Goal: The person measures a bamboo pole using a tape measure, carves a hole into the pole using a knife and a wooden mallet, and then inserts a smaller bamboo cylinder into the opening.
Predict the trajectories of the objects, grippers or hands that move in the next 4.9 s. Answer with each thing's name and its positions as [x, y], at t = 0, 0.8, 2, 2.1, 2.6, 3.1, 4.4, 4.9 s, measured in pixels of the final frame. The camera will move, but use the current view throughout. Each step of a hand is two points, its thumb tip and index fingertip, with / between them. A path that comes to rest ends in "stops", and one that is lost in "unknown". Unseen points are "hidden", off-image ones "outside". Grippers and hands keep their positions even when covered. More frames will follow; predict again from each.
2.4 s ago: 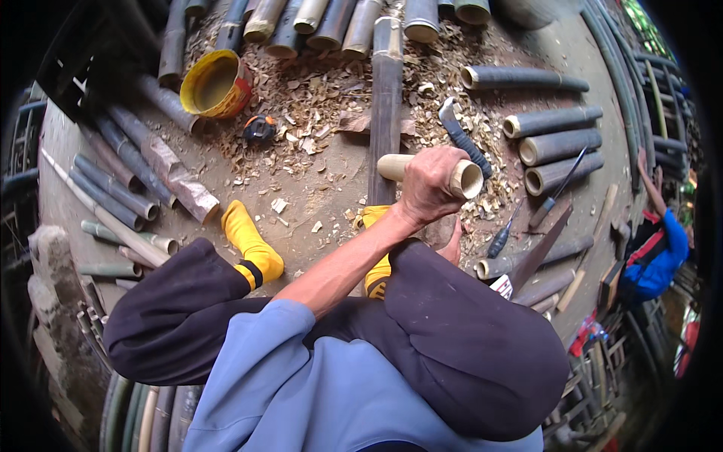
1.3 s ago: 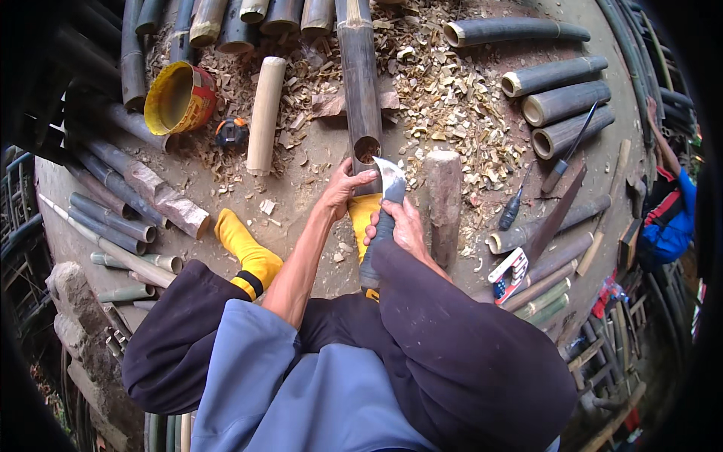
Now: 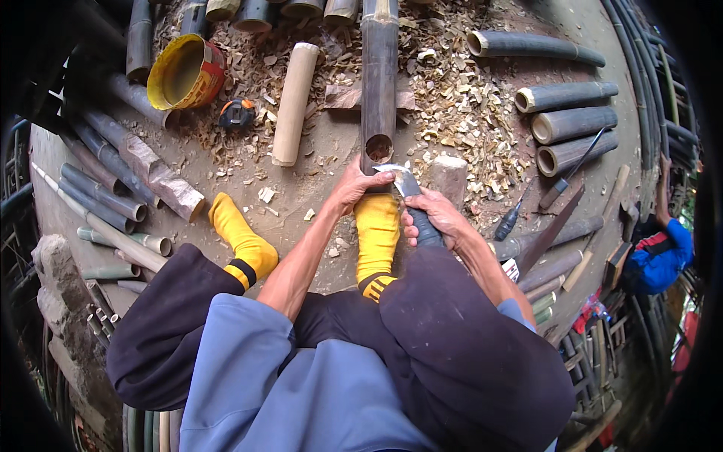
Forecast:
short pale bamboo cylinder: [294, 104] [294, 104] [294, 104] [294, 104] [294, 104] [294, 104] [294, 104] [304, 116]
curved knife with dark wrapped handle: [420, 217] [407, 204] [440, 135] [433, 125] [424, 112] [375, 112] [408, 215] [440, 122]
left hand: [394, 175]/[384, 156] [379, 158]/[378, 152] [381, 139]/[381, 146] [379, 137]/[382, 143] [396, 165]/[367, 143] [362, 114]/[362, 111] [329, 108]/[314, 93] [306, 132]/[296, 120]
right hand: [406, 198]/[406, 199] [395, 185]/[393, 183] [425, 149]/[400, 132] [417, 142]/[396, 132] [431, 134]/[417, 94] [386, 123]/[374, 90] [392, 202]/[397, 197] [437, 127]/[430, 112]

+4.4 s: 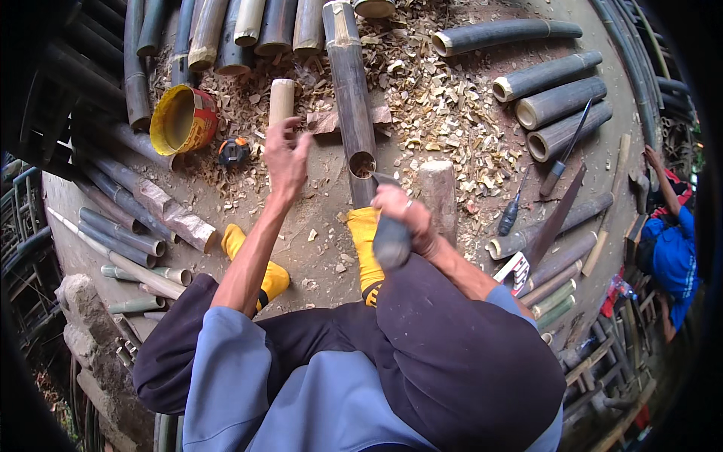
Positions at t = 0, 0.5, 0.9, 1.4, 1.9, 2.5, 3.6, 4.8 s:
short pale bamboo cylinder: [280, 119] [273, 155] [303, 135] [328, 154] [320, 149] [330, 147] [360, 190] [323, 198]
curved knife with dark wrapped handle: [391, 224] [413, 131] [437, 99] stops
left hand: [311, 136]/[297, 124] [294, 161]/[285, 151] [331, 138]/[330, 134] [349, 104]/[350, 94] [348, 88]/[353, 84] [357, 98]/[352, 93] [431, 199]/[425, 173] [415, 182]/[395, 154]
right hand: [378, 214]/[382, 209] [415, 135]/[404, 122] [417, 108]/[435, 83] [357, 226]/[347, 212] [355, 223]/[351, 205] [352, 214]/[362, 199] [361, 178]/[378, 147] [423, 119]/[417, 81]

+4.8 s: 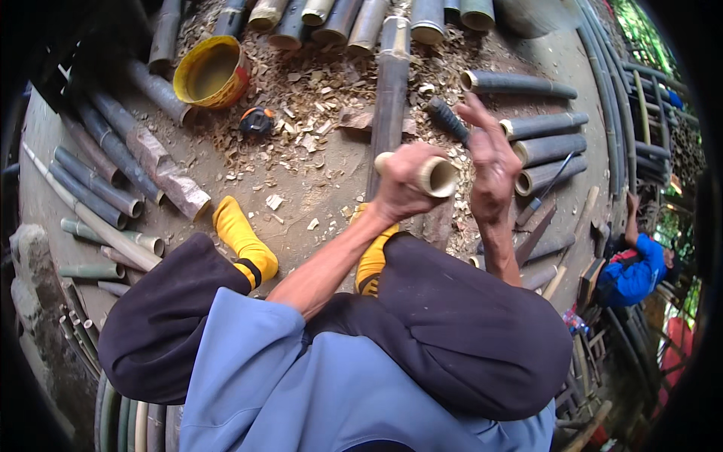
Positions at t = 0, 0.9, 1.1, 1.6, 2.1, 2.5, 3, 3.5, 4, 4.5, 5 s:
short pale bamboo cylinder: [413, 172] [436, 174] [441, 174] [431, 173] [339, 163] [401, 161] [415, 189] [415, 180] [311, 101] [301, 115] [301, 115]
curved knife with dark wrapped handle: [454, 127] [454, 127] [454, 127] [454, 127] [454, 127] [454, 127] [454, 127] [454, 127] [461, 129] [522, 145] [413, 202]
wooden club mallet: [439, 223] [528, 225] [512, 196] [504, 200] [435, 230] [438, 226] [443, 234] stops
left hand: [448, 187]/[439, 159] [479, 190]/[479, 169] [486, 190]/[484, 171] [475, 189]/[478, 168] [354, 171]/[345, 144] [430, 179]/[425, 157] [425, 188]/[427, 173] [424, 180]/[418, 166] [349, 109]/[323, 74] [375, 174]/[375, 155] [415, 192]/[408, 204]
right hand: [484, 136]/[482, 108] [482, 269]/[513, 223] [486, 253]/[529, 210] [482, 246]/[538, 210] [417, 255]/[454, 234] [419, 251]/[455, 234] [427, 176]/[423, 176] [422, 161]/[423, 161] [449, 122]/[446, 98] [519, 172]/[532, 162] [421, 225]/[424, 193]

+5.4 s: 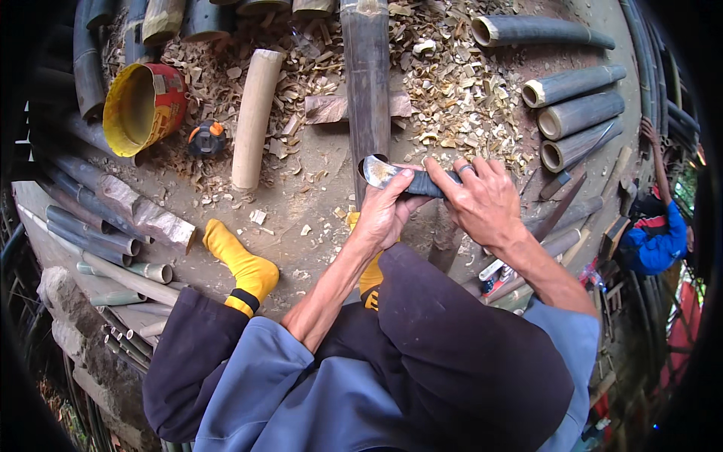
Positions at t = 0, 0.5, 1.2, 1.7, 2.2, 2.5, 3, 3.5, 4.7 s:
curved knife with dark wrapped handle: [424, 183] [430, 171] [385, 227] [432, 145] [461, 181] [480, 134] [483, 126] stops
wooden club mallet: [448, 234] [448, 234] [448, 234] [448, 234] [448, 234] [448, 234] [448, 234] [448, 216] [558, 195]
chisel with black handle: [511, 212] [511, 212] [511, 212] [511, 212] [511, 212] [511, 212] [519, 201] [450, 173] [434, 171]
left hand: [406, 171]/[414, 168] [411, 160]/[426, 154] [391, 204]/[393, 216] [389, 153]/[407, 144] [381, 207]/[380, 207] [365, 206]/[364, 201] [423, 213]/[438, 203] [442, 169]/[443, 142] [416, 183]/[420, 165]
right hand: [451, 192]/[431, 159] [452, 157]/[417, 151] [390, 249]/[386, 211] [426, 146]/[427, 137] [465, 190]/[470, 181] [490, 148]/[511, 139] [501, 206]/[518, 198] [436, 239]/[477, 220] [492, 261]/[575, 224]

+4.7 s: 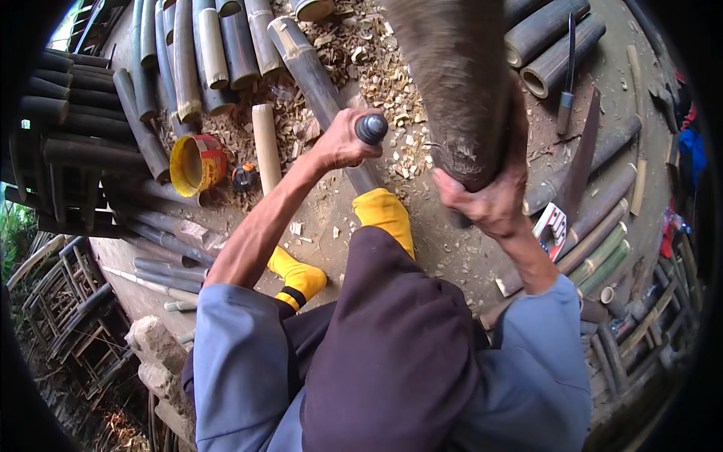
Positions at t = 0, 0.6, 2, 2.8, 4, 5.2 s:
wooden club mallet: [454, 79] [502, 114] [435, 143] [225, 172] [297, 148] [291, 255]
chisel with black handle: [368, 130] [411, 160] [298, 167] hidden hidden [321, 195]
left hand: [381, 151]/[383, 137] [420, 166]/[415, 149] [323, 152]/[306, 147] [328, 166]/[313, 161] [351, 144]/[330, 132] [345, 190]/[329, 176]
right hand: [437, 177]/[479, 87] [484, 180]/[531, 111] [445, 199]/[463, 115] [313, 165]/[210, 142] [386, 154]/[301, 127] [369, 271]/[296, 253]

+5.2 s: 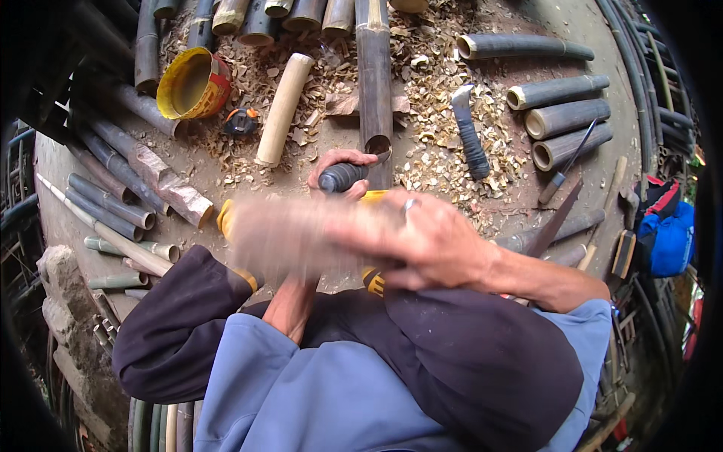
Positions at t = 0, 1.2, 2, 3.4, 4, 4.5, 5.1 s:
wooden club mallet: [316, 232] [448, 212] stops
chisel with black handle: [342, 175] [508, 191] [515, 208] stops
dark bamboo pole with carved hole: [376, 127] [376, 127] [376, 127] [376, 127] [412, 81] [333, 165] [330, 165]
long brownish bamboo pole: hidden outside outside [298, 128] [252, 135] [294, 152] [297, 153]
left hand: [371, 180]/[363, 159] [331, 81]/[324, 55] [318, 11]/[315, 21] [303, 188]/[274, 168] [267, 167]/[253, 144] [274, 207]/[267, 177] [286, 216]/[264, 178]
right hand: [390, 272]/[341, 233] [502, 194]/[517, 185] [450, 188]/[453, 170] [408, 159]/[419, 135] [413, 28]/[410, 28] [311, 170]/[338, 158] [312, 164]/[353, 160]

